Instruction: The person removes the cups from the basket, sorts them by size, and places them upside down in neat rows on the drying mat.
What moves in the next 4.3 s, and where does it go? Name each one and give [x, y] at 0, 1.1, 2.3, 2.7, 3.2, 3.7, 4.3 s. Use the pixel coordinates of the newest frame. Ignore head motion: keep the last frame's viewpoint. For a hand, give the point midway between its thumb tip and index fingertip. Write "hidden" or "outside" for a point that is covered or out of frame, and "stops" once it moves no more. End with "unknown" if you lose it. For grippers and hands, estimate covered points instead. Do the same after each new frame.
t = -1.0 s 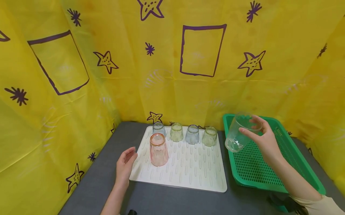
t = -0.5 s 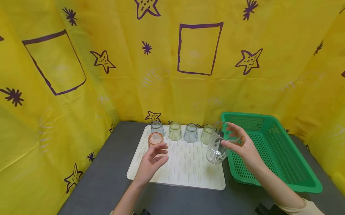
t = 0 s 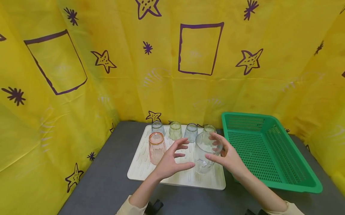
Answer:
large clear glass cup: [207, 153] [194, 157] [197, 162] [196, 164] [195, 160] [193, 160] [194, 153]
left hand: [189, 151] [189, 152] [185, 158] [186, 162] [180, 158] [177, 158] [133, 143]
right hand: [207, 144] [199, 155] [200, 166] [199, 167] [205, 156] [202, 157] [200, 149]

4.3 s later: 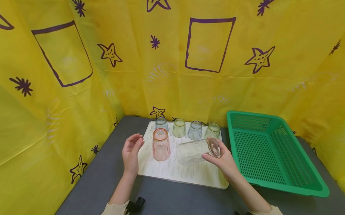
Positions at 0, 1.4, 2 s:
large clear glass cup: [198, 151] [191, 148] [189, 147]
left hand: [138, 138] [137, 149] [138, 149]
right hand: [205, 147] [189, 141] [186, 141]

